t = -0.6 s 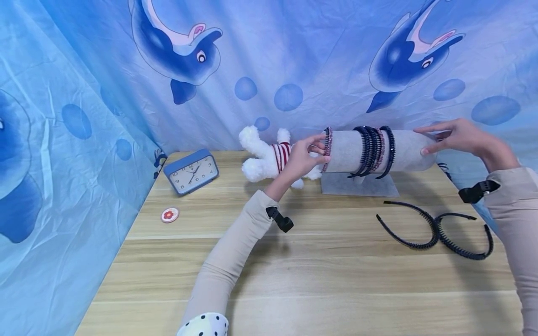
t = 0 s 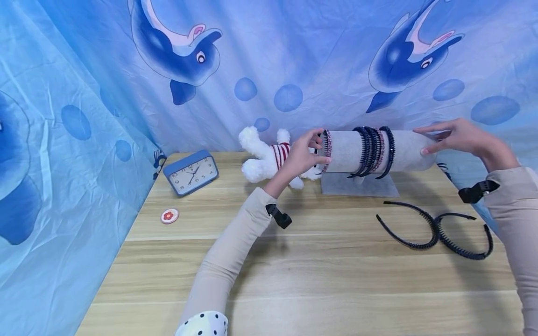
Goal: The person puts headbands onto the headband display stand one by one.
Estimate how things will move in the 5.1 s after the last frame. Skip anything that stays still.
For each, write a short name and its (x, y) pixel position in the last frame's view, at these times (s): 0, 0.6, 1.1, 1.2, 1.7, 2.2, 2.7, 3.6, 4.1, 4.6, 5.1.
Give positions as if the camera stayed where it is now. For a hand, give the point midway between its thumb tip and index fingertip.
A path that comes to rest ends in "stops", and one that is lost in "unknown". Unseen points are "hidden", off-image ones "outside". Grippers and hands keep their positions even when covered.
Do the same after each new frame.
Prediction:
pink beaded headband: (328, 149) (328, 149) (329, 149) (331, 149) (339, 149) (349, 149) (354, 150) stops
left hand: (326, 143) (329, 143) (330, 144) (331, 144) (340, 146) (351, 147) (355, 147) (358, 145) (358, 146) (357, 146) (354, 142)

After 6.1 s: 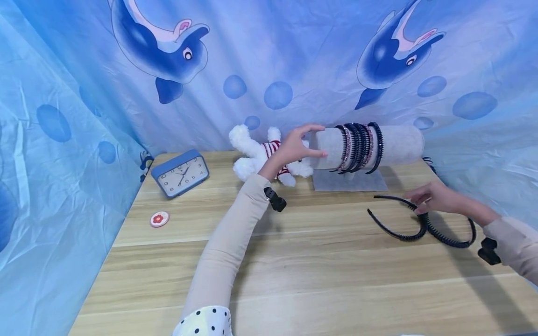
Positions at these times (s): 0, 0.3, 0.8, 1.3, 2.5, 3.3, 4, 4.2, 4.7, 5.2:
black ridged headband: (423, 219) (422, 219) (417, 219) (416, 219) (436, 189) (459, 169) (453, 146) (449, 142) (430, 135) (415, 141)
right hand: (407, 207) (405, 208) (401, 208) (399, 208) (423, 177) (445, 153) (437, 130) (431, 127) (416, 118) (408, 121)

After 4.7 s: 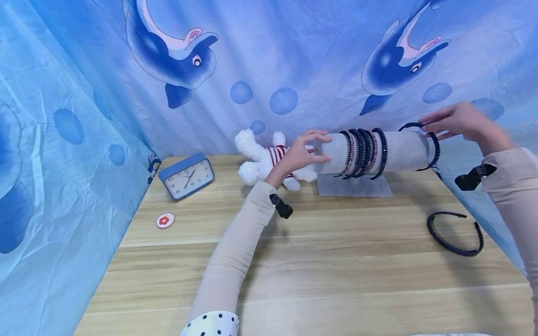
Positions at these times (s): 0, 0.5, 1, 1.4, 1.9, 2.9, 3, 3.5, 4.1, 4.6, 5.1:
black ridged headband: (435, 141) (419, 146) (419, 147) (418, 147) (418, 147) (405, 148) (403, 148) (394, 148) (388, 148) (383, 149) (383, 149)
right hand: (421, 124) (413, 127) (416, 137) (414, 139) (414, 138) (399, 140) (397, 140) (388, 140) stops

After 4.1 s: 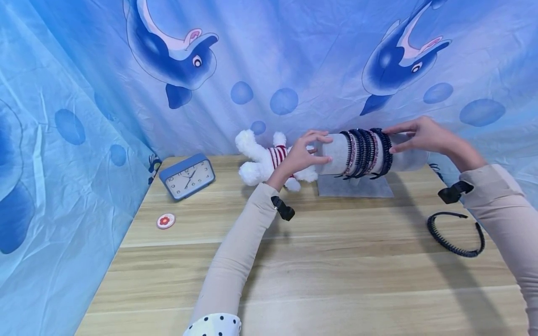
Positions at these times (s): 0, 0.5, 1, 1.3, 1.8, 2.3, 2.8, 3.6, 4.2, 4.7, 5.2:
black toothed headband: (440, 240) (440, 240) (440, 240) (440, 240) (440, 240) (440, 240) (437, 237) (421, 221) (420, 199) (425, 185) (430, 180)
right hand: (384, 141) (380, 141) (384, 141) (400, 149) (424, 195) (431, 220) (428, 225) (419, 205) (429, 192) (436, 188) (445, 183)

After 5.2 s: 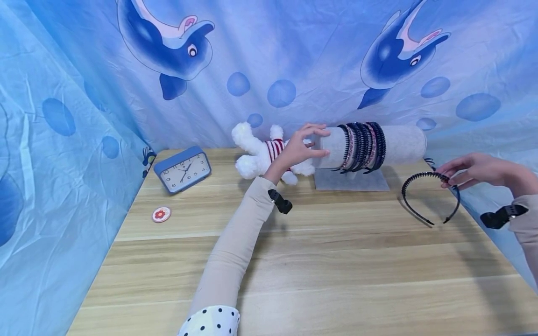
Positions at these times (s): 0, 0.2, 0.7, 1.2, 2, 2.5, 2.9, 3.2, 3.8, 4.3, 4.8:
black toothed headband: (426, 175) (429, 169) (438, 156) (443, 141) (440, 126) (431, 130) (426, 136) (424, 138) stops
right hand: (440, 178) (441, 175) (438, 160) (447, 142) (443, 127) (431, 132) (424, 134) (421, 136) (422, 133) (420, 128) (419, 131)

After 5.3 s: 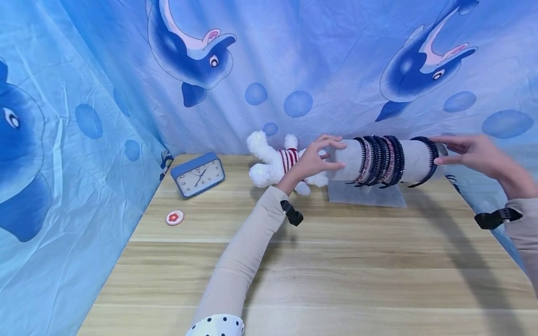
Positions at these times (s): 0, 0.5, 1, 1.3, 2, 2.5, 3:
black toothed headband: (434, 154) (427, 156) (423, 156) (422, 156) (411, 156) stops
right hand: (430, 147) (424, 147) (420, 148) (419, 148) (408, 148) stops

